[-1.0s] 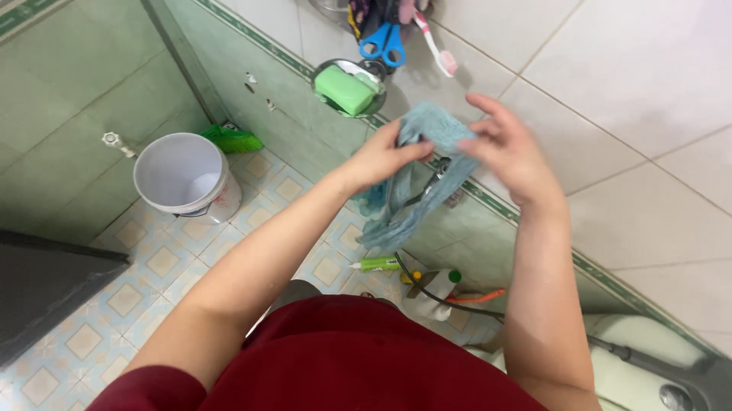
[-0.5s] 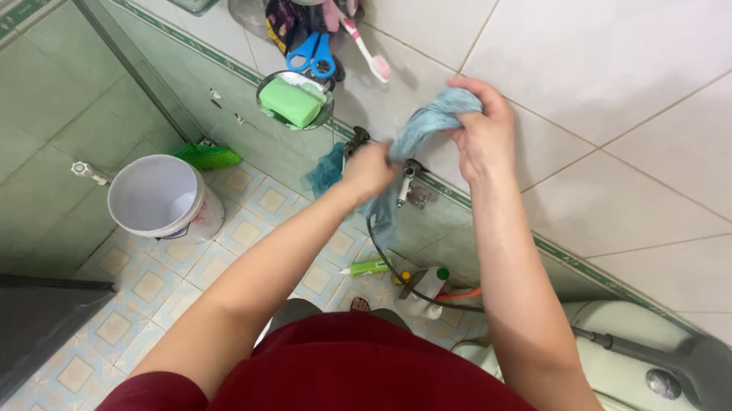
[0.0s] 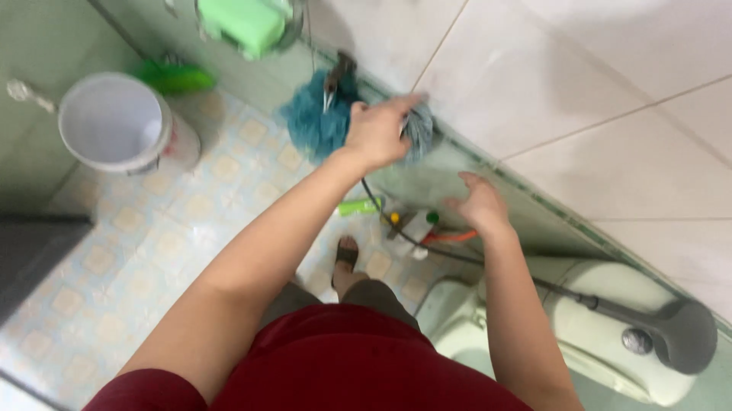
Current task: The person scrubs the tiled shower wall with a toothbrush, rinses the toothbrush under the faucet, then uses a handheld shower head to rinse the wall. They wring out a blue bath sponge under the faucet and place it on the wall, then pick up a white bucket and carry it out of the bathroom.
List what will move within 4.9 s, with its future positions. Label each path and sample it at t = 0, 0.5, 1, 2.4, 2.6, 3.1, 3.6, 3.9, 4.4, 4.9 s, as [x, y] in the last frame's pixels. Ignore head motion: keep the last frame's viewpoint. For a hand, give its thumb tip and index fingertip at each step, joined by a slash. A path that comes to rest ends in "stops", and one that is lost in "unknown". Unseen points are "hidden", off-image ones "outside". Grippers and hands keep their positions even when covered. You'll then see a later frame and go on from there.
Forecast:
light blue cloth: [417, 129] [440, 97] [440, 97] [440, 97] [440, 97] [440, 97] [440, 97] [440, 97] hidden hidden
green pump bottle: [359, 207] [359, 207] [327, 183] [342, 172] stops
left hand: [401, 144]/[417, 105] [297, 231]/[301, 227] [300, 235]/[308, 233] [321, 230]/[328, 229] [325, 232]/[332, 231] [323, 234]/[329, 234] [307, 236]/[314, 233] [256, 227]/[273, 219] [174, 207]/[186, 199] [145, 210]/[158, 203]
right hand: [445, 203]/[461, 173] [370, 232]/[373, 225] [332, 202]/[332, 191] [386, 180]/[386, 174] [392, 182]/[392, 175] [383, 193]/[393, 185] [381, 196]/[385, 196] [332, 194]/[333, 205] [238, 146]/[244, 149] [205, 147]/[222, 148]

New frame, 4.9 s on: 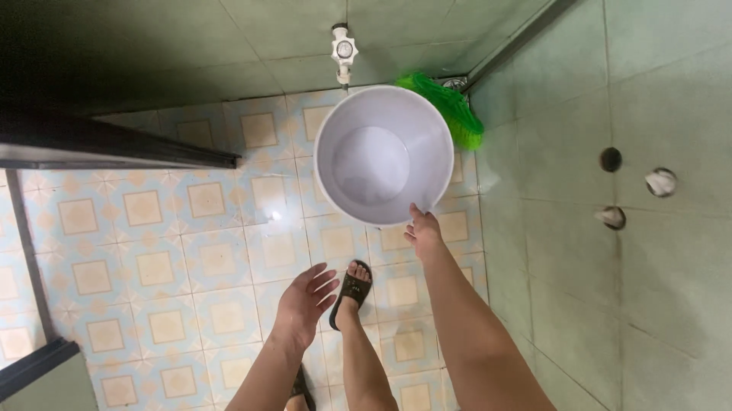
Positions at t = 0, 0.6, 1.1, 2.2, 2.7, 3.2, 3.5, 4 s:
white plastic bucket: [383, 156] [401, 177] [425, 304] [179, 392] outside outside hidden [461, 361]
left hand: [309, 272]/[325, 265] [339, 264]/[335, 249] [363, 317]/[348, 281] outside/[96, 403] outside unknown
right hand: [412, 206]/[418, 211] [420, 205]/[428, 211] [373, 293]/[396, 311] [158, 355]/[162, 360] outside outside unknown

